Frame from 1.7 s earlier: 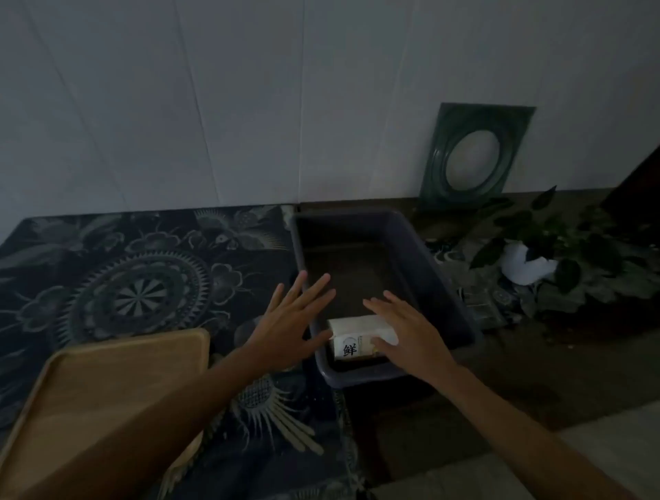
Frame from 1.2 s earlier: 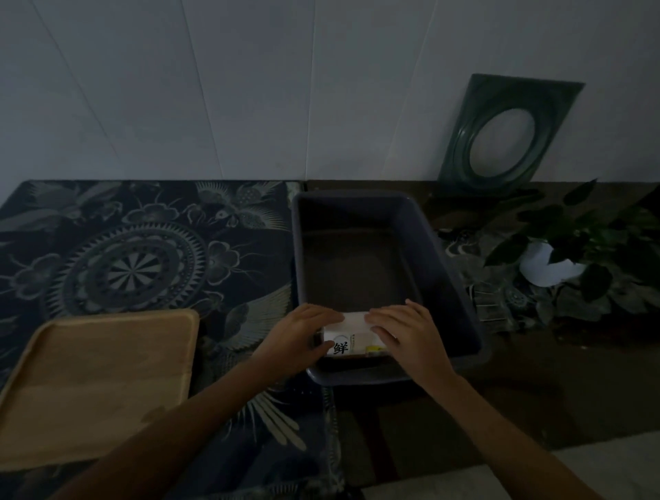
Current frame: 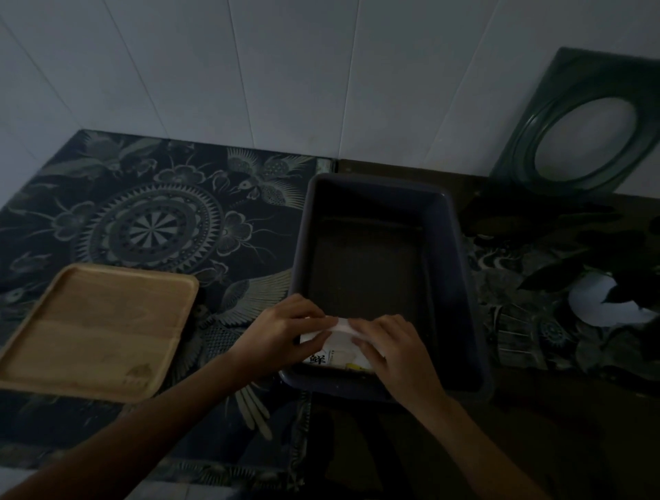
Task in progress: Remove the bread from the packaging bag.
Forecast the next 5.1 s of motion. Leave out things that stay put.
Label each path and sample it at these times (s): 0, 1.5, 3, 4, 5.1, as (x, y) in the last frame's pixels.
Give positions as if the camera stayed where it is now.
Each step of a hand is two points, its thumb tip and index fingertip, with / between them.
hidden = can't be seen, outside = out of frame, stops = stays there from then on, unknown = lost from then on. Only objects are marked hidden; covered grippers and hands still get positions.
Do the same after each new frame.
white paper bread bag: (338, 347) (339, 325) (340, 335) (323, 321) (349, 323)
brown bread slice: hidden hidden hidden (313, 316) (352, 233)
left hand: (328, 332)/(336, 320) (328, 271)/(330, 272) (325, 282)/(326, 258) (321, 270)/(324, 248) (326, 240)/(324, 199)
right hand: (359, 340)/(354, 322) (342, 396)/(349, 394) (324, 345)/(333, 330) (324, 325)/(322, 292) (364, 220)/(361, 193)

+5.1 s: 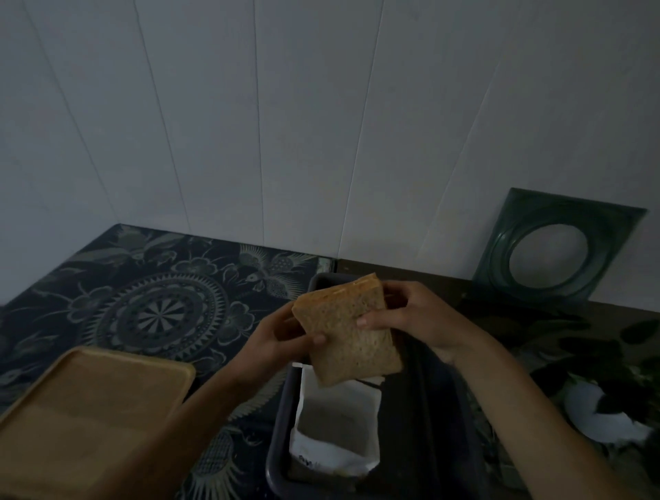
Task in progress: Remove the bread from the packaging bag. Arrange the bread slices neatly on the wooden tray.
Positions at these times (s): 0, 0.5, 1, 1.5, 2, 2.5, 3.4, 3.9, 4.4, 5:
brown bread slice: (346, 332) (270, 341) (142, 369) (94, 415) (96, 446) (98, 442) (65, 429) (18, 421) (12, 436) (11, 439)
left hand: (325, 337)/(325, 302) (244, 340)/(254, 326) (119, 363)/(143, 356) (80, 401)/(100, 396) (85, 434)/(102, 426) (88, 436)/(100, 430) (46, 424)/(56, 419) (0, 416)/(10, 409) outside outside
right hand: (356, 322)/(354, 298) (279, 331)/(280, 324) (158, 357)/(171, 361) (113, 412)/(129, 413) (108, 441)/(128, 442) (112, 444)/(123, 440) (87, 423)/(104, 422) (38, 417)/(61, 418) (47, 435)/(68, 428) (41, 439)/(75, 425)

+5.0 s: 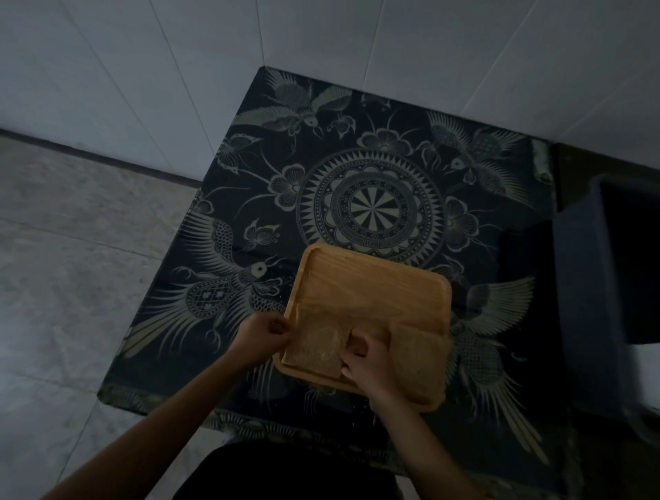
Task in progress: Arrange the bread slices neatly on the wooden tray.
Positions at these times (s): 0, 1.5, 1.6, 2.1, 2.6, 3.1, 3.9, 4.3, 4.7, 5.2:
brown bread slice: (418, 364) (418, 363) (419, 364) (413, 363) (398, 346) (360, 300) (334, 284) stops
left hand: (288, 337)/(292, 331) (394, 350)/(386, 340) (394, 352)/(384, 339) (386, 355)/(381, 348) (373, 333)/(376, 327) (332, 297)/(333, 288) (307, 278)/(309, 271) (309, 276)/(311, 266) (310, 284)/(312, 270) (313, 282)/(309, 269)
right hand: (339, 343)/(350, 327) (437, 357)/(437, 352) (436, 358)/(437, 353) (427, 361)/(432, 357) (416, 343)/(422, 336) (377, 295)/(384, 291) (354, 288)/(359, 282) (356, 290)/(362, 281) (357, 290)/(362, 282) (356, 292)/(359, 287)

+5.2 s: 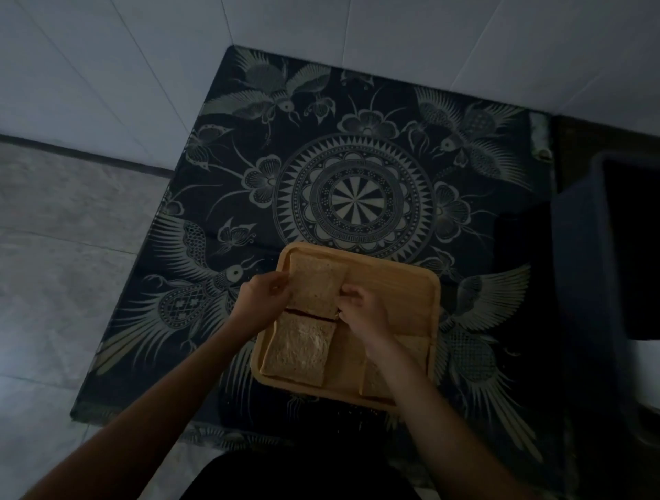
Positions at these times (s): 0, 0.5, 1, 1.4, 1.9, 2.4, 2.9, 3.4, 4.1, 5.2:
brown bread slice: (392, 368) (392, 368) (392, 368) (394, 365) (388, 370) (388, 369) (403, 337) (404, 302) stops
left hand: (289, 287)/(286, 271) (288, 293)/(283, 276) (341, 311)/(341, 297) (373, 357)/(361, 344) (367, 365)/(364, 354) (366, 366)/(368, 359) (376, 330)/(380, 322) (375, 302)/(375, 295) (373, 303)/(374, 296) (368, 331)/(367, 326)
right hand: (337, 294)/(341, 286) (343, 296)/(344, 289) (425, 318)/(421, 316) (427, 362)/(426, 354) (412, 376)/(411, 367) (407, 376)/(409, 370) (423, 345)/(426, 339) (423, 302)/(427, 298) (421, 307)/(424, 300) (420, 344)/(424, 335)

